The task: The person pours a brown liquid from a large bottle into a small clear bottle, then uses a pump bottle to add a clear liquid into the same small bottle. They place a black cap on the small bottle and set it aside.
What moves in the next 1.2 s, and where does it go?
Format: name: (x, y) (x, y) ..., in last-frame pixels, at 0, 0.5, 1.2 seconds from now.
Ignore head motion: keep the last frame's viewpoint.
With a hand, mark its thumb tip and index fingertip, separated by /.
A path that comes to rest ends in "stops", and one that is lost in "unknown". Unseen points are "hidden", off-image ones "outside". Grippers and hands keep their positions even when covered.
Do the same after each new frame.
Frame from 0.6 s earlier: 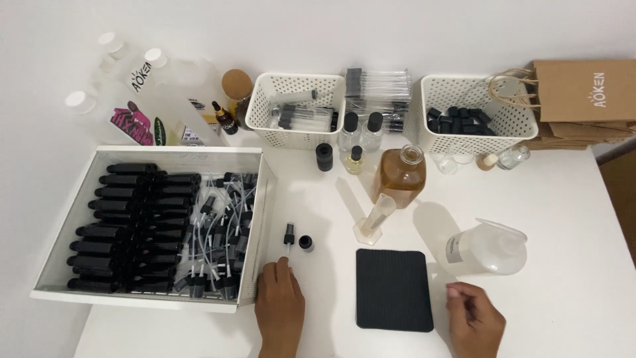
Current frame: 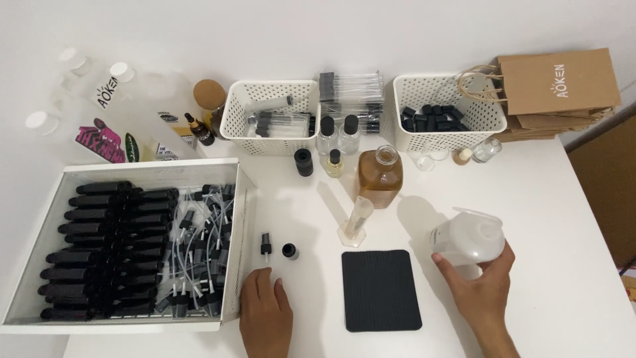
translucent white plastic squeeze bottle: (467, 239) (471, 189) (473, 181)
left hand: (275, 281)/(268, 271) (283, 278)/(265, 262) (293, 270)/(265, 247)
right hand: (437, 258)/(494, 238) (445, 212)/(490, 187) (425, 225)/(447, 212)

